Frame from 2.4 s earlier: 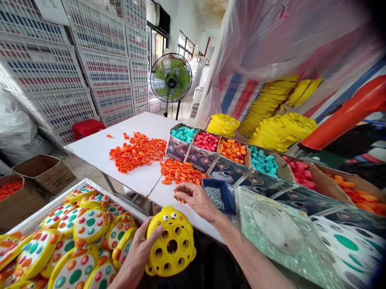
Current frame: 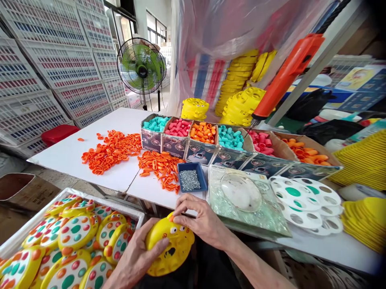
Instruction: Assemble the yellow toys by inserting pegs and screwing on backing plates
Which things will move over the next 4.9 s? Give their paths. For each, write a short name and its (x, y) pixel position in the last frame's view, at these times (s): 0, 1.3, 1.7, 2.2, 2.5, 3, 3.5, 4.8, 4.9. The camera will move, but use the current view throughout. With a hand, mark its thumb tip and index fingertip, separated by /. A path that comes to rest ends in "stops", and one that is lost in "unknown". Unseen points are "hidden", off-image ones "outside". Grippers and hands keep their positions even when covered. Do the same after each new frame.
yellow duck toy body: (169, 244) (167, 263) (162, 258) (155, 250) (145, 245) (141, 245) (140, 241) (148, 240) (148, 241)
orange plastic head tuft: (172, 218) (173, 228) (169, 219) (157, 210) (146, 209) (144, 212) (142, 206) (147, 204) (147, 205)
orange plastic duck beak: hidden hidden hidden hidden hidden hidden (142, 175) (150, 214) (151, 215)
left hand: (167, 237)/(166, 228) (161, 245)/(163, 239) (158, 238)/(161, 227) (146, 238)/(151, 218) (132, 237)/(136, 218) (132, 237)/(136, 220) (132, 228)/(137, 214) (142, 227)/(144, 209) (142, 231)/(145, 212)
right hand: (172, 220)/(172, 217) (177, 230)/(167, 225) (173, 221)/(164, 218) (159, 206)/(156, 208) (152, 178)/(148, 175) (144, 177)/(143, 176) (143, 178)/(144, 177) (150, 214)/(146, 210) (150, 218)/(146, 204)

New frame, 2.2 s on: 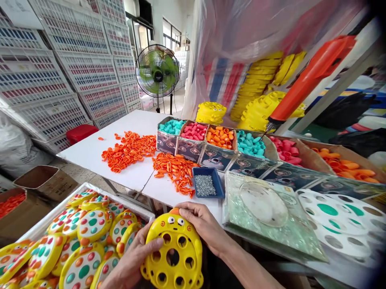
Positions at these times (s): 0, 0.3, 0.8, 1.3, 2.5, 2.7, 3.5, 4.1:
yellow duck toy body: (173, 252) (161, 245) (158, 245) (157, 241) (165, 241) (165, 242) (166, 244) (171, 245)
orange plastic head tuft: (174, 212) (163, 209) (161, 212) (159, 206) (164, 205) (164, 205) (170, 205) (173, 205)
orange plastic duck beak: hidden hidden hidden (158, 175) (166, 214) (168, 216) (167, 214) (174, 217)
left hand: (164, 238)/(167, 219) (150, 235)/(151, 217) (151, 235)/(152, 219) (151, 227)/(153, 214) (160, 227)/(160, 209) (161, 231)/(162, 212) (162, 231)/(163, 210) (164, 235)/(167, 211)
right hand: (177, 208)/(173, 209) (168, 179)/(163, 176) (159, 177)/(158, 176) (159, 178)/(159, 177) (166, 215)/(163, 210) (167, 219)/(163, 204) (170, 215)/(162, 206) (172, 218)/(170, 201)

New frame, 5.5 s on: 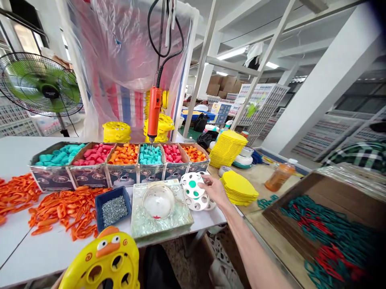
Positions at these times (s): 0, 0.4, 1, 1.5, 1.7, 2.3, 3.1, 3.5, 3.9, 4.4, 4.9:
yellow duck toy body: hidden (104, 276) (112, 281) (117, 268) (120, 266) (123, 275) (126, 267) stops
orange plastic head tuft: hidden (107, 225) (124, 228) (120, 223) (122, 222) (123, 226) (129, 223) (130, 223) (132, 221) (135, 218) (135, 219)
orange plastic duck beak: hidden (109, 239) (126, 244) (124, 235) (126, 234) (124, 241) (126, 239) (126, 237) (127, 236) (132, 231) (133, 231)
white perforated plate with green center: (194, 189) (191, 194) outside (127, 278) (129, 274) (125, 286) (120, 281) (117, 278) (117, 276) (121, 270) (123, 270)
right hand: (198, 183)/(199, 177) (193, 183)/(190, 180) (122, 260)/(127, 260) outside/(135, 239) outside/(136, 236) (140, 259)/(141, 228) (139, 248)/(138, 245) (136, 255)/(138, 249) (139, 261)/(137, 241) (143, 253)/(140, 232) (147, 250)/(143, 230)

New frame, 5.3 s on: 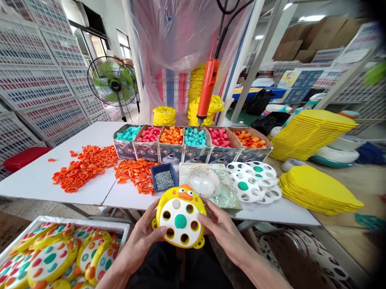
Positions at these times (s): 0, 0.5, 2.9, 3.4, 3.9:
yellow duck toy body: (180, 218) (183, 217) hidden (103, 247) (106, 251)
orange plastic head tuft: (186, 187) (188, 186) hidden (125, 237) (129, 243)
orange plastic duck beak: (185, 196) (187, 196) hidden (120, 240) (124, 245)
white perforated plate with green center: (180, 222) (184, 222) hidden (100, 249) (106, 250)
small orange plastic limb cap: hidden hidden (105, 181) (90, 201) (100, 225)
right hand: (199, 212)/(193, 195) (203, 211)/(197, 193) (98, 185)/(101, 182) (80, 206)/(91, 203) (98, 229)/(97, 224)

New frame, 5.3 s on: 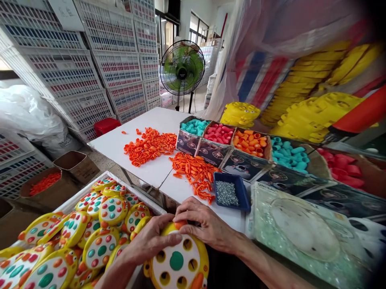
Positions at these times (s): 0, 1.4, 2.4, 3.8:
yellow duck toy body: (177, 259) (176, 259) (157, 231) (162, 238)
orange plastic duck beak: (197, 282) (190, 280) (147, 251) hidden
white perforated plate with green center: (177, 260) (175, 260) (158, 227) (162, 242)
small orange plastic limb cap: (180, 225) (181, 224) (180, 221) (184, 238)
left hand: (184, 235)/(186, 227) (181, 242)/(182, 224) (149, 211)/(150, 202) (151, 240)/(150, 221)
right hand: (179, 231)/(171, 223) (179, 232)/(178, 220) (176, 191)/(173, 189) (163, 158)/(164, 168)

